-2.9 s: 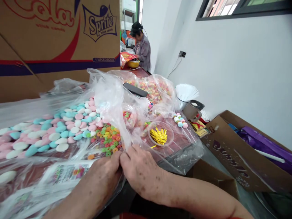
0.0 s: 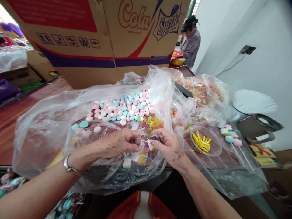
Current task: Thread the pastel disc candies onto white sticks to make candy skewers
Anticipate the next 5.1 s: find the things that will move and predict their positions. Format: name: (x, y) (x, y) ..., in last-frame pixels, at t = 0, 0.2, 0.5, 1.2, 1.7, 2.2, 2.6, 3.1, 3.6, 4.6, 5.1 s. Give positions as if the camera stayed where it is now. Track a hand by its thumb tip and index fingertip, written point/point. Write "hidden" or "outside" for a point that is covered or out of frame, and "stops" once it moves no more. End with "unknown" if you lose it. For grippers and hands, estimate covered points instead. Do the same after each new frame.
pastel candy skewer: (227, 136) (227, 136) (227, 136) (227, 136) (227, 136) (241, 128) (191, 143) (179, 144) (171, 150) (155, 163) (138, 164)
printed clear candy wrapper: (144, 145) (145, 144) (144, 142) (148, 141) (139, 141) (139, 141) (143, 144) (144, 145) (145, 149) (148, 163) (137, 165)
left hand: (142, 150)/(138, 148) (141, 147)/(139, 148) (143, 143)/(139, 147) (146, 141)/(141, 150) (134, 141)/(137, 144) (137, 141)/(138, 143) (141, 144)/(137, 151) (143, 144)/(138, 154) (145, 149)/(139, 155) (157, 179)/(150, 169) (166, 153)/(158, 162)
right hand: (151, 141)/(152, 135) (151, 142)/(151, 135) (152, 138)/(154, 145) (159, 142)/(163, 141) (241, 143)/(238, 144) (262, 149)/(253, 149) (229, 159)/(224, 154) (215, 154)/(206, 151) (205, 155)/(198, 154) (171, 163)/(170, 172) (170, 150)/(167, 140)

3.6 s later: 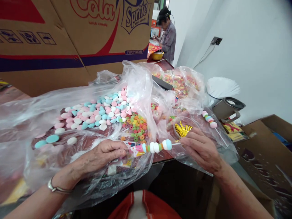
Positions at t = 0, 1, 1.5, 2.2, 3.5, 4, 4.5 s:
pastel candy skewer: (155, 147) (140, 165) (121, 171) (129, 170) (123, 176) (138, 161) (149, 149)
printed clear candy wrapper: (130, 152) (134, 166) (120, 172) (128, 171) (121, 178) (151, 150) (149, 150)
left hand: (128, 152)/(123, 160) (142, 180)/(135, 172) (149, 152)/(143, 162) unknown
right hand: (185, 145)/(179, 146) (156, 161)/(156, 169) (152, 148)/(149, 138) (138, 150)/(142, 150) (147, 162)/(137, 153) (165, 143)/(164, 151) unknown

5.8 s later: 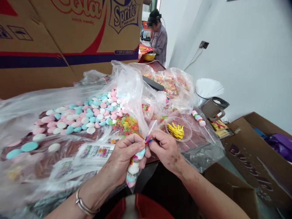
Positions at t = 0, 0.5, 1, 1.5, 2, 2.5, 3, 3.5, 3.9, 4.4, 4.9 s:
pastel candy skewer: (135, 165) (132, 163) (124, 175) (142, 130) (119, 176) outside hidden hidden hidden hidden hidden
printed clear candy wrapper: (134, 167) (132, 165) (121, 177) (120, 178) (118, 180) outside hidden hidden hidden hidden hidden
printed clear candy wrapper: (97, 151) (97, 151) (97, 151) (97, 151) (97, 151) (97, 151) (97, 151) (97, 151) (97, 151) (103, 160) (103, 160)
gold twist tie: (146, 142) (141, 143) (136, 144) (129, 145) (120, 146) hidden hidden hidden hidden hidden hidden
left hand: (147, 144)/(143, 150) (142, 140)/(137, 144) (145, 168)/(146, 166) (133, 149)/(141, 144) (79, 139)/(116, 152) (9, 178)/outside unknown
right hand: (151, 142)/(147, 147) (146, 143)/(143, 148) (142, 164)/(139, 164) (142, 136)/(140, 143) (131, 143)/(128, 151) (114, 152)/(114, 156) (121, 150)/(120, 153) (125, 149)/(121, 152) (122, 149)/(121, 152) (118, 146)/(117, 140) (119, 151)/(116, 154)

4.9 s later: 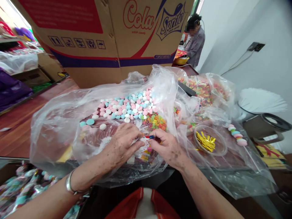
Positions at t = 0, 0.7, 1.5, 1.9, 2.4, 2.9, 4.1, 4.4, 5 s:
pastel candy skewer: (238, 136) (238, 136) (237, 132) (252, 129) (190, 138) (188, 140) (173, 154) (170, 155) (167, 157)
printed clear candy wrapper: (144, 144) (159, 143) (167, 143) (163, 141) (158, 142) (157, 143) (158, 155) (159, 159) (160, 161)
left hand: (143, 141)/(141, 138) (151, 145)/(145, 150) (152, 145)/(154, 148) (150, 142)/(150, 149) (150, 143)/(147, 151) (149, 144)/(146, 153) (154, 152)/(147, 159) (157, 167)/(147, 166) (159, 172)/(154, 170)
right hand: (151, 141)/(148, 143) (162, 139)/(169, 151) (246, 148)/(243, 150) (265, 151)/(260, 145) (220, 147)/(210, 142) (219, 148)/(209, 143) (199, 152)/(194, 151) (198, 153)/(190, 153) (192, 154)/(188, 158)

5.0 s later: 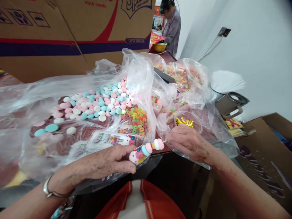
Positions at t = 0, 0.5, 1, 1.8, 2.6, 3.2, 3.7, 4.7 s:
pastel candy skewer: (147, 150) (144, 159) (138, 168) (135, 172) (135, 157) (125, 173) (122, 170) (139, 155)
printed clear candy wrapper: (133, 159) (126, 180) (126, 184) (132, 177) (133, 159) (123, 176) (121, 172) (138, 156)
left hand: (138, 169)/(135, 167) (151, 172)/(144, 165) (154, 175)/(148, 164) unknown
right hand: (170, 142)/(168, 146) (160, 150)/(158, 154) (150, 159)/(152, 162) (151, 150)/(153, 152) (139, 147)/(140, 148) (143, 150)/(140, 156) (152, 150)/(144, 144) (184, 125)/(184, 126)

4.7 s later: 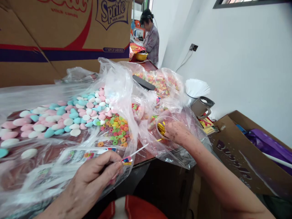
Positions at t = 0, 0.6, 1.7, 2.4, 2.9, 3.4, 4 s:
pastel candy skewer: (116, 172) (108, 175) (114, 176) (103, 202) (99, 209) (126, 135) (110, 130)
printed clear candy wrapper: (115, 173) (107, 177) (114, 178) (101, 204) (97, 211) (125, 135) (110, 128)
gold twist tie: hidden hidden (126, 149) hidden hidden hidden (110, 150)
left hand: (126, 162)/(121, 176) (124, 159)/(118, 170) (125, 148)/(120, 152) (124, 189)/(130, 187) (124, 196)/(125, 197) (128, 163)/(131, 157) (61, 140)/(99, 162)
right hand: (166, 131)/(167, 132) (169, 125)/(166, 128) (129, 151)/(128, 160) (127, 181)/(130, 183) (130, 181)/(131, 185) (131, 133)/(131, 142) (117, 147)/(114, 158)

